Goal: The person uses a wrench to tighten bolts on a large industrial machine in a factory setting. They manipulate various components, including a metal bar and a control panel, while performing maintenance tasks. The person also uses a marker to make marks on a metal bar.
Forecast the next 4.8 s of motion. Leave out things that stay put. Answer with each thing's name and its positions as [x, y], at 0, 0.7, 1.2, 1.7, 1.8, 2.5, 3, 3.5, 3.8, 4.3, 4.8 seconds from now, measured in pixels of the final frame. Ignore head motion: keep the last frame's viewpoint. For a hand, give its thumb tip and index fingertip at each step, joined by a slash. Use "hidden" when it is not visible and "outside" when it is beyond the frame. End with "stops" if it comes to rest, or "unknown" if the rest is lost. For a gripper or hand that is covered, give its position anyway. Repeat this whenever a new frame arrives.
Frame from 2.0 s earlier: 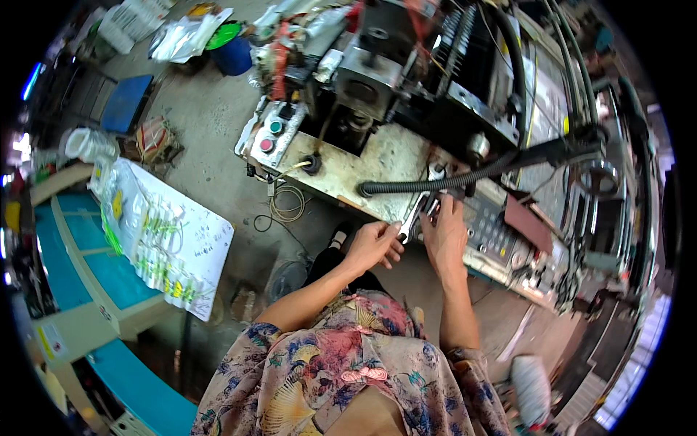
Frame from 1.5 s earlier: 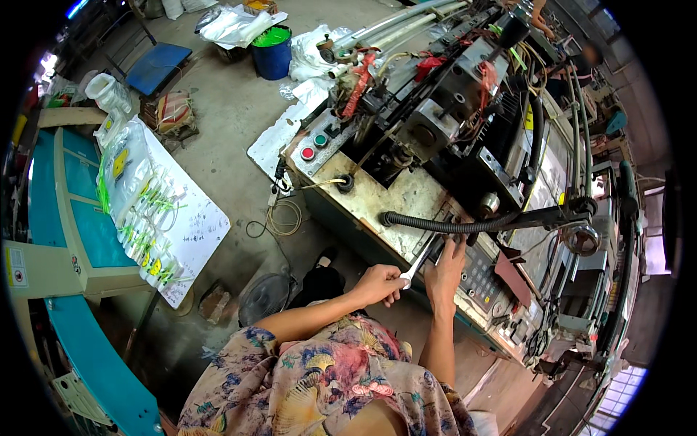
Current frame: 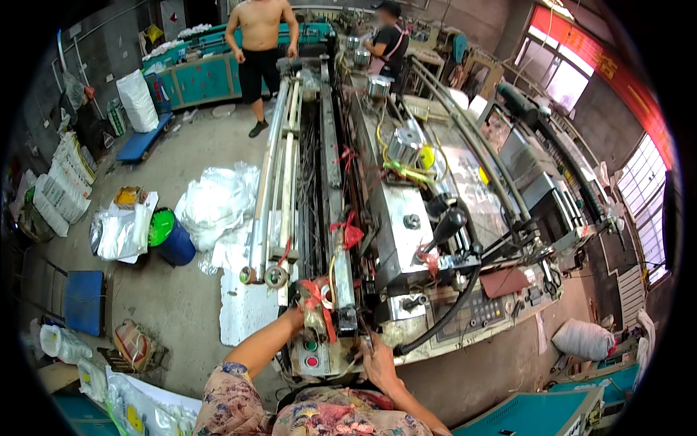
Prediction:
shiny open-end wrench: hidden hidden hidden hidden hidden [343, 368] [356, 339] [332, 337] [318, 335] [295, 332] hidden
steel open-end wrench: [367, 338] [359, 341] [353, 343] [419, 360] [410, 368] [343, 408] [403, 389] [452, 351] [452, 333] [451, 334] [477, 323]
left hand: [327, 276]/[338, 277] [332, 285]/[344, 286] [322, 279]/[334, 281] [298, 323]/[300, 321] [307, 355]/[308, 353] [345, 372]/[354, 380] [360, 350]/[363, 348] [373, 335]/[372, 339] [373, 342]/[369, 342] [290, 348]/[292, 338] [338, 297]/[346, 290]
right hand: [363, 344]/[361, 330] [359, 324]/[357, 316] [357, 351]/[354, 347] [408, 365]/[394, 367] [398, 372]/[382, 379] [348, 406]/[333, 396] [395, 389]/[386, 391] [436, 356]/[430, 365] [435, 335]/[435, 349] [435, 336]/[435, 349] [456, 317]/[454, 338]

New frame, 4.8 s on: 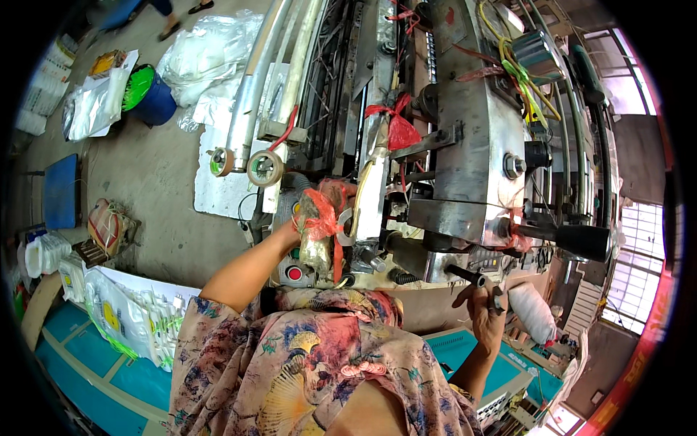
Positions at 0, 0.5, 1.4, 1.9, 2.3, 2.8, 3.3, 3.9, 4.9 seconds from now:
shiny open-end wrench: hidden hidden hidden hidden hidden hidden hidden [259, 241] [128, 126]
steel open-end wrench: [497, 300] [509, 272] [534, 193] [570, 192] [588, 218] [535, 191] [588, 260] [397, 298] [165, 103]
left hand: [345, 198]/[355, 188] [346, 194]/[361, 192] [332, 195]/[351, 200] [327, 189]/[346, 197] [326, 185]/[346, 194] [323, 183]/[347, 190] [322, 186]/[341, 189] [249, 265]/[245, 247] [124, 138]/[129, 132]
right hand: [480, 283]/[464, 300] [548, 238]/[528, 238] [505, 184]/[546, 153] [512, 183]/[549, 153] [518, 185]/[557, 161] [507, 182]/[545, 150] [536, 228]/[568, 209] [379, 317]/[384, 309] [152, 119]/[149, 126]

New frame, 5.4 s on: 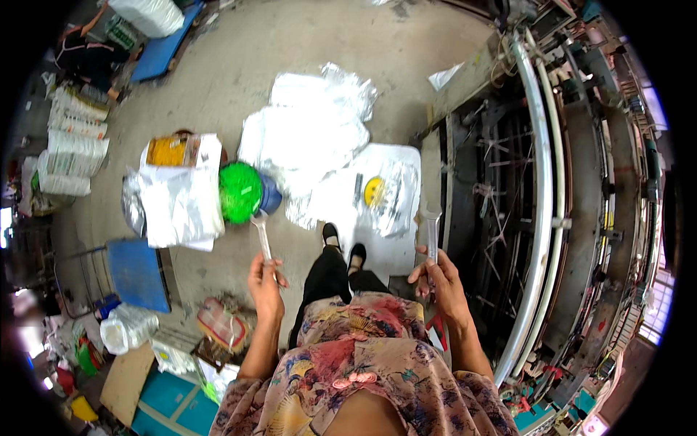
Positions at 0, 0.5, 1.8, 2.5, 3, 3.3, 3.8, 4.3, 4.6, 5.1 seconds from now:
shiny open-end wrench: [265, 242] [405, 48] outside [558, 23] [564, 30] [571, 39] [575, 46] [552, 6] [557, 18] [563, 51]
steel open-end wrench: [432, 249] [509, 90] [567, 53] [554, 60] [576, 83] [538, 48] [577, 86] [566, 7] [556, 5] [555, 19]
left hand: [272, 260]/[271, 248] [391, 63]/[397, 59] outside [557, 16]/[559, 24] [565, 26]/[565, 31] [577, 38]/[574, 43] [577, 45]/[577, 44] [560, 3]/[553, 3] [553, 2]/[546, 3] [552, 9]/[552, 17]
right hand: [431, 258]/[417, 258] [508, 104]/[490, 107] [559, 49]/[570, 54] [560, 66]/[560, 63] [587, 90]/[586, 91] [557, 62]/[551, 59] [562, 69]/[547, 68] [547, 0]/outside [559, 21]/[555, 14] [560, 44]/[561, 48]

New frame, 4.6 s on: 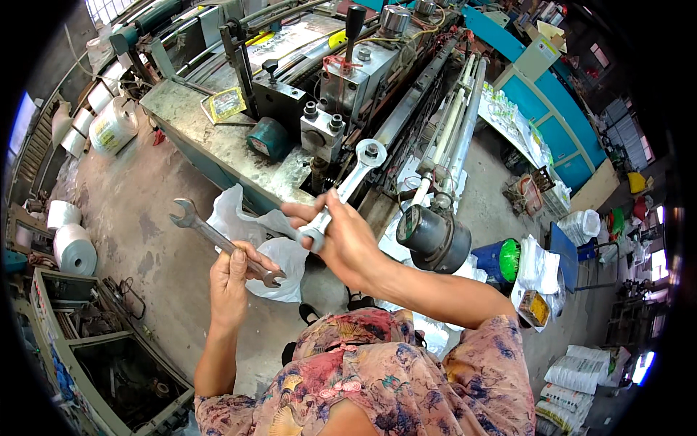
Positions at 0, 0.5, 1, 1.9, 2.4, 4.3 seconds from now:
shiny open-end wrench: [342, 193] [407, 150] [422, 128] [470, 122] [420, 77] [397, 72]
steel open-end wrench: [223, 242] [304, 206] [330, 165] [441, 136] [320, 60] [338, 54]
left hand: [235, 248]/[253, 256] [283, 229]/[296, 218] [309, 164]/[308, 170] [444, 151]/[454, 166] [301, 63]/[311, 62] [334, 45]/[332, 51]
right hand: [335, 189]/[314, 208] [427, 154]/[434, 150] [426, 113]/[436, 109] [468, 139]/[460, 139] [440, 103]/[434, 78] [415, 97]/[407, 78]

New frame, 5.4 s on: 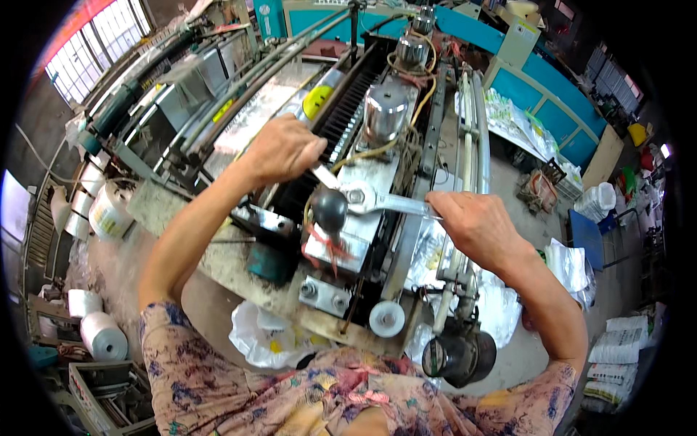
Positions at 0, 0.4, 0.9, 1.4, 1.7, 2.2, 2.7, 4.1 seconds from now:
shiny open-end wrench: [401, 204] [432, 126] [223, 315] [213, 228] [220, 233] [220, 234] [220, 236] [222, 242]
steel open-end wrench: [326, 177] [274, 160] [206, 306] [195, 228] [205, 231] [209, 231] [211, 237] [211, 240]
small steel hex nut: [355, 196] [354, 201] [351, 210] stops
left hand: [319, 145]/[302, 156] [239, 125]/[237, 131] [212, 322]/[248, 317] [208, 244]/[203, 239] [219, 242]/[210, 233] [222, 251]/[210, 238] [223, 257]/[208, 250] [224, 264]/[214, 253]
right hand: [446, 211]/[446, 209] [459, 123]/[455, 122] [248, 348]/[252, 344] [350, 352]/[341, 332] [370, 191]/[384, 184] [366, 210]/[353, 199] [352, 209]/[365, 186] [225, 321]/[213, 314]

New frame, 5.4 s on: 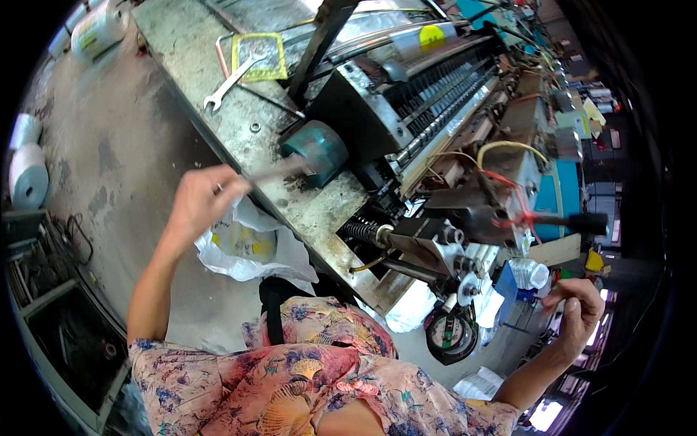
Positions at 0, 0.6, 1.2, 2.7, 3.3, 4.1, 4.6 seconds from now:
steel open-end wrench: [272, 172] [396, 200] [396, 196] [396, 196] [343, 192] [262, 208] [226, 115]
left hand: [246, 185]/[238, 185] [381, 199]/[369, 206] [386, 195]/[382, 209] [384, 197]/[382, 210] [312, 198]/[312, 201] [252, 251]/[268, 246] [230, 130]/[221, 134]
right hand: [567, 300]/[559, 280] [558, 226]/[551, 218] [536, 191]/[539, 188] [513, 199]/[551, 186] [559, 265]/[568, 272] [454, 278]/[475, 281] [456, 273]/[476, 272]

